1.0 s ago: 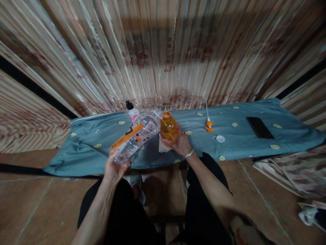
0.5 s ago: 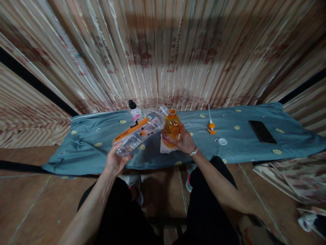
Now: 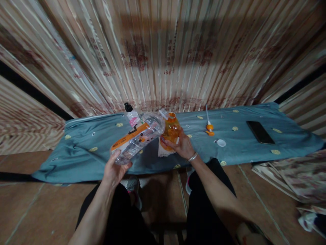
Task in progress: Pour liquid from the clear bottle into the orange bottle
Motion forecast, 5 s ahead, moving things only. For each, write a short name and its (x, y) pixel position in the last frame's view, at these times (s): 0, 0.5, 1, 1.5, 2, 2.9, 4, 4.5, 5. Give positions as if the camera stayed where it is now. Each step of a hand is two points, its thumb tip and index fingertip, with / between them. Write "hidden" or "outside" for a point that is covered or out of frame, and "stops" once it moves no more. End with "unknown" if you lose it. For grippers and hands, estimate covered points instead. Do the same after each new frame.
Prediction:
clear plastic bottle with orange label: (139, 137) (137, 139) (133, 139) (131, 139) (130, 139) (128, 139) (127, 139) stops
left hand: (122, 150)/(125, 144) (129, 161)/(122, 142) (126, 161)/(119, 147) (124, 160)/(117, 148) (123, 160)/(115, 146) (121, 159)/(112, 146) (119, 158)/(107, 145) (118, 157)/(109, 149) (118, 157)/(111, 149)

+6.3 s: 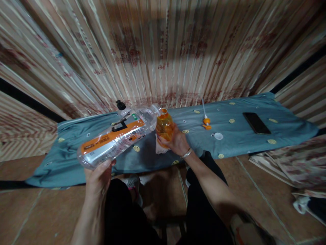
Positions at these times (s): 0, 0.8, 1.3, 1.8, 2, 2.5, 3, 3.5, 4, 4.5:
left hand: (112, 158)/(101, 149) (111, 158)/(101, 148) (112, 157)/(101, 149) (111, 158)/(100, 146) (111, 158)/(99, 143) (111, 158)/(97, 141) stops

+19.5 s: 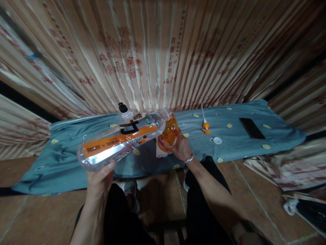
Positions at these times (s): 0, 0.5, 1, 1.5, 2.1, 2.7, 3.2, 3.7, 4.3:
left hand: (117, 158)/(106, 144) (118, 158)/(105, 140) (118, 158)/(104, 137) (117, 158)/(106, 140) (118, 158)/(108, 146) (118, 158)/(108, 143) stops

